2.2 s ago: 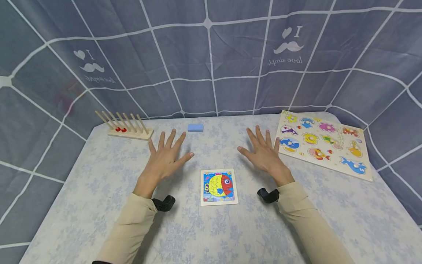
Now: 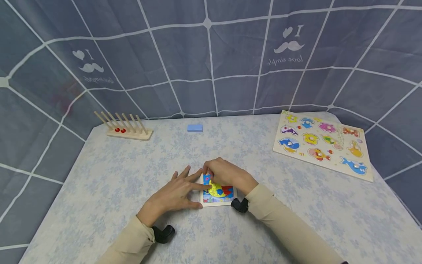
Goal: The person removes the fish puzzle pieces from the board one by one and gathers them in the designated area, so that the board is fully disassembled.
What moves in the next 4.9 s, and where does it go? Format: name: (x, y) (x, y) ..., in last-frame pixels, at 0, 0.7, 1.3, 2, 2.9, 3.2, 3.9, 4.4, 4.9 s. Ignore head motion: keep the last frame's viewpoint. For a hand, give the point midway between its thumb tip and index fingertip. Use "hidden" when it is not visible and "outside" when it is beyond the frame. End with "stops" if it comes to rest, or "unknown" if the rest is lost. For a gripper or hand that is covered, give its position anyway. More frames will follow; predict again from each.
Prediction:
blue corner jigsaw piece with fish tail tip: (207, 178) (207, 178) (207, 178) (207, 178) (207, 179) (212, 175) (243, 175) stops
right hand: (206, 178) (205, 177) (202, 179) (204, 179) (204, 180) (209, 173) (239, 171) (242, 173) (239, 169)

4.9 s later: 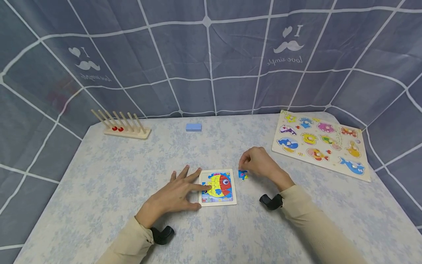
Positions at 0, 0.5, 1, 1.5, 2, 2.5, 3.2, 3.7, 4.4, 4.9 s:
blue, yellow and red edge jigsaw piece: (216, 177) (216, 177) (216, 176) (215, 178) (229, 174) (255, 174) (257, 175) stops
right hand: (238, 168) (211, 177) (211, 179) (213, 180) (228, 170) (252, 170) (255, 170) (249, 165) (221, 170) (221, 171)

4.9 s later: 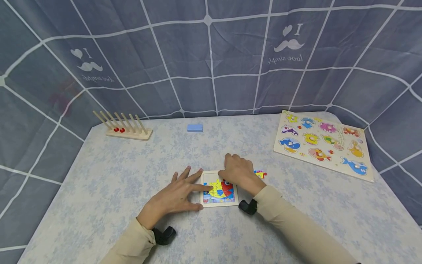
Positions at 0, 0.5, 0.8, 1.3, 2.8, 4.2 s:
blue and red corner jigsaw piece: (226, 180) (227, 180) (227, 179) (227, 177) (271, 172) (273, 174)
right hand: (222, 171) (224, 172) (222, 174) (221, 180) (270, 171) (217, 183)

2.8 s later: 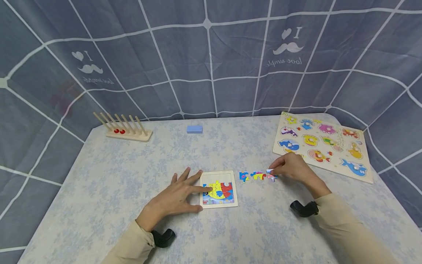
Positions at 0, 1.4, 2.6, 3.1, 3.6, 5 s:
blue and yellow jigsaw piece with fish tail: (208, 191) (208, 191) (208, 191) (208, 191) (208, 187) (244, 188)
left hand: (205, 200) (206, 200) (205, 186) stops
right hand: (269, 172) (216, 184) (209, 189) (208, 193) (206, 187) (242, 187)

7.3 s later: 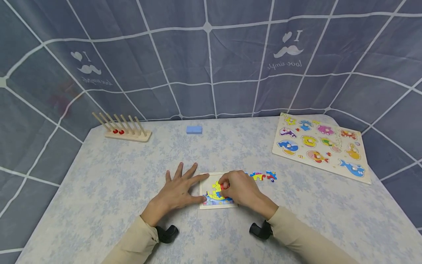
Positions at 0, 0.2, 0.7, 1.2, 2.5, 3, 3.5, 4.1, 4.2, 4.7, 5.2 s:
yellow jigsaw piece with fish scales: (218, 188) (218, 188) (218, 188) (218, 194) (255, 186) (257, 189) (259, 188) hidden hidden hidden hidden
red jigsaw piece with fish face: (224, 188) (224, 188) (224, 188) (224, 188) (224, 188) (224, 188) (224, 188) (224, 188) (224, 188) (227, 190) (230, 195)
right hand: (217, 190) (217, 190) (217, 190) (216, 198) (255, 184) (258, 187) (259, 187) (234, 188) (230, 189) (229, 191) (227, 198)

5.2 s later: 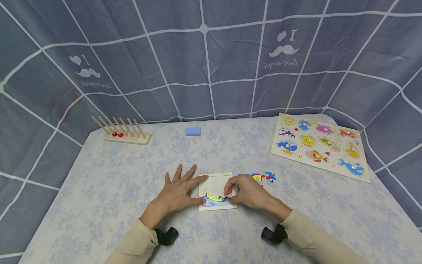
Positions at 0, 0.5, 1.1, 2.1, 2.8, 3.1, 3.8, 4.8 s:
red jigsaw piece with fish face: (228, 195) (227, 183) (247, 183) (271, 189) stops
right hand: (226, 199) (225, 182) (246, 183) (272, 190) (273, 190) (273, 187) (228, 193) (207, 201)

